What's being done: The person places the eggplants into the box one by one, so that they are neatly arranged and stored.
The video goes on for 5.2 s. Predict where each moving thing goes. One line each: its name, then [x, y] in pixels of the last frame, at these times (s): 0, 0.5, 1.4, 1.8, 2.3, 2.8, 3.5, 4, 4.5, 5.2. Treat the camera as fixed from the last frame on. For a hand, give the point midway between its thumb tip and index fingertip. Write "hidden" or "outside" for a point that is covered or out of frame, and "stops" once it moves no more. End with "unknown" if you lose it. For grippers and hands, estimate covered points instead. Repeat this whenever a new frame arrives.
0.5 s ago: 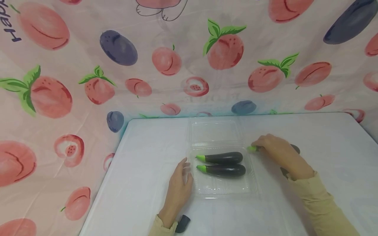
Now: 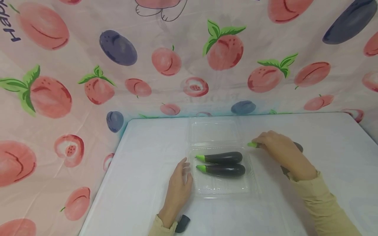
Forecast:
dark purple eggplant with green stem: [276, 147] [275, 147] [263, 150] [257, 154] [249, 157] [242, 160] [235, 165] [231, 169] [229, 172] [227, 177]
right hand: [257, 147] [256, 145] [244, 149] [239, 153] [232, 156] [225, 159] [216, 164] [213, 168] [211, 173] [209, 177]

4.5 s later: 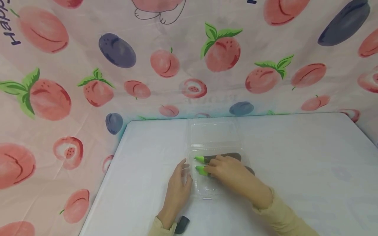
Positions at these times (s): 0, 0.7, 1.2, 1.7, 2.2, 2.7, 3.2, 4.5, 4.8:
dark purple eggplant with green stem: [227, 172] [226, 177] [224, 180] [223, 183] stops
left hand: [188, 166] [189, 166] [188, 166] [189, 166] [189, 166] [189, 166] [189, 166] [184, 154] [183, 150]
right hand: [209, 173] [208, 177] [207, 180] [206, 183] [207, 183] [207, 183] [208, 183] [227, 152] [233, 145]

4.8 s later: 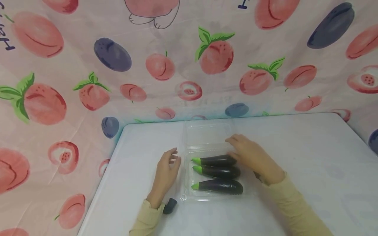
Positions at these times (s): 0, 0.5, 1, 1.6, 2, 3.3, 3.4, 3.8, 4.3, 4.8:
left hand: [179, 152] [179, 147] [181, 144] stops
right hand: [228, 146] [232, 141] [237, 138] [236, 139] [235, 139] [239, 135] [239, 135] [239, 135] [241, 134] [242, 131]

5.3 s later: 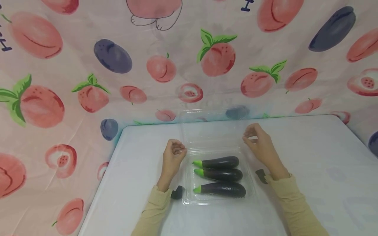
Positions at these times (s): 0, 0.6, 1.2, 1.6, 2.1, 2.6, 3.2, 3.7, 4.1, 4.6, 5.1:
clear plastic box with hinged lid: [216, 163] [216, 163] [217, 166] [217, 169] stops
left hand: [185, 147] [184, 143] [184, 147] [183, 149] [183, 151] [183, 152] [185, 157] [185, 157] [185, 156] [182, 157] [182, 170]
right hand: [245, 134] [246, 136] [245, 140] [246, 146] [249, 151] [248, 153] [247, 155] [249, 157] stops

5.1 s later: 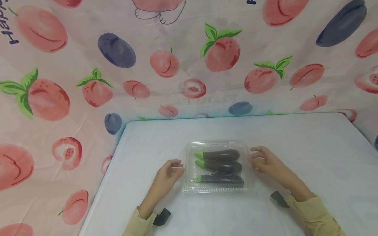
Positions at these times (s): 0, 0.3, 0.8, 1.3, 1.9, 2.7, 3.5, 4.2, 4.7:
left hand: [184, 165] [184, 173] [186, 180] [187, 185] stops
right hand: [252, 155] [252, 155] [251, 155] [251, 156] [250, 155] [250, 156] [254, 173] stops

